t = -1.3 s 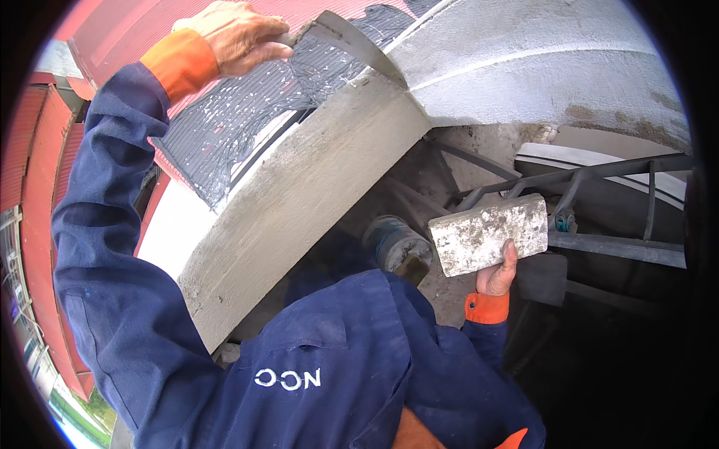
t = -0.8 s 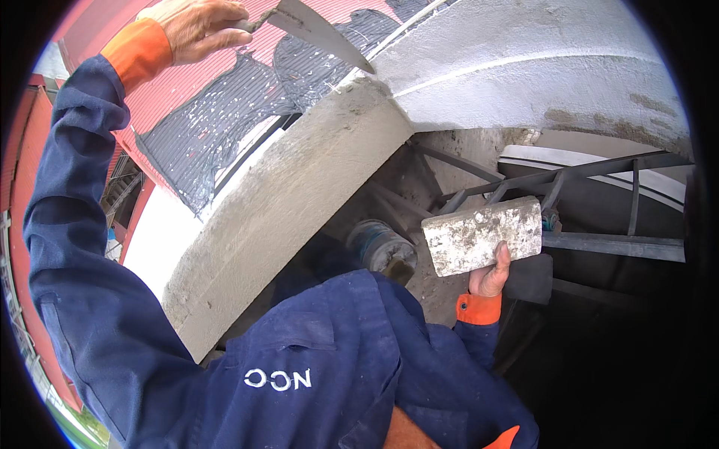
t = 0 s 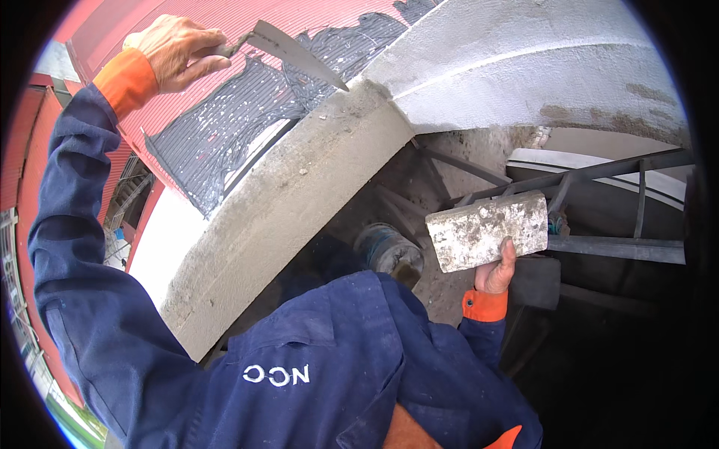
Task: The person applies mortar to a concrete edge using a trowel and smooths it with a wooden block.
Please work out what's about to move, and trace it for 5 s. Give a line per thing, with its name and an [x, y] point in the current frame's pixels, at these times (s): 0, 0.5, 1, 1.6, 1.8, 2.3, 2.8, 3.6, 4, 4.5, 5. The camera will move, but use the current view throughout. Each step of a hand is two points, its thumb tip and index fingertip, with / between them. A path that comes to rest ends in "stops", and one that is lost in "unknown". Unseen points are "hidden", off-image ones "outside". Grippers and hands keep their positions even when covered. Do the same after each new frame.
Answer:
pointed steel trowel: [275, 45] [326, 43] [316, 53] [273, 120] [292, 137] [301, 145] [297, 140] [263, 191] [256, 186] [204, 114] [462, 204]
left hand: [227, 62]/[215, 49] [273, 61]/[269, 40] [256, 63]/[248, 46] [210, 148]/[206, 132] [228, 150]/[223, 171] [237, 153]/[243, 170] [236, 140]/[236, 155] [205, 203]/[216, 209] [188, 195]/[194, 198] [168, 166]/[172, 164] [468, 256]/[450, 212]
right hand: [509, 241]/[510, 216] [506, 241]/[507, 216] [508, 241]/[508, 217] [506, 238]/[505, 214] [506, 236]/[506, 212] [505, 235]/[506, 213] [506, 236]/[507, 213] [509, 233]/[507, 211] [508, 234]/[507, 210] [504, 230]/[506, 206] [507, 223]/[493, 201]

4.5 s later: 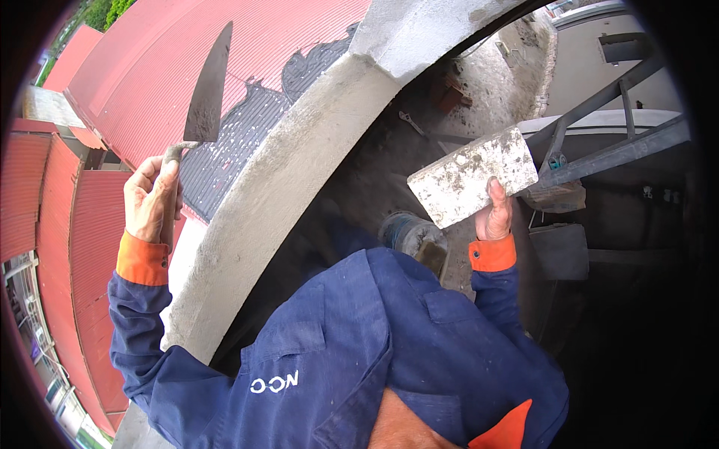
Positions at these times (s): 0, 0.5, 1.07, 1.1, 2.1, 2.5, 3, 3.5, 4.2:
pointed steel trowel: [200, 121] [416, 147] [425, 217] [427, 215] [342, 328] [320, 381] [317, 394] [295, 372] [289, 319]
wooden float block: [472, 177] [473, 176] [458, 193] [457, 193] [438, 113] [413, 105] [396, 119] [359, 183] [369, 247]
left hand: [176, 161]/[181, 164] [445, 201]/[418, 163] [451, 232]/[437, 220] [450, 232]/[438, 219] [371, 324]/[356, 322] [347, 371]/[334, 375] [333, 376]/[328, 380] [310, 377]/[312, 383] [276, 331]/[272, 327]
right hand: [493, 182]/[492, 160] [489, 171]/[471, 153] [478, 213]/[483, 206] [475, 214]/[480, 205] [451, 109]/[447, 108] [426, 94]/[423, 104] [410, 108]/[416, 112] [363, 175]/[370, 174] [371, 244]/[374, 243]

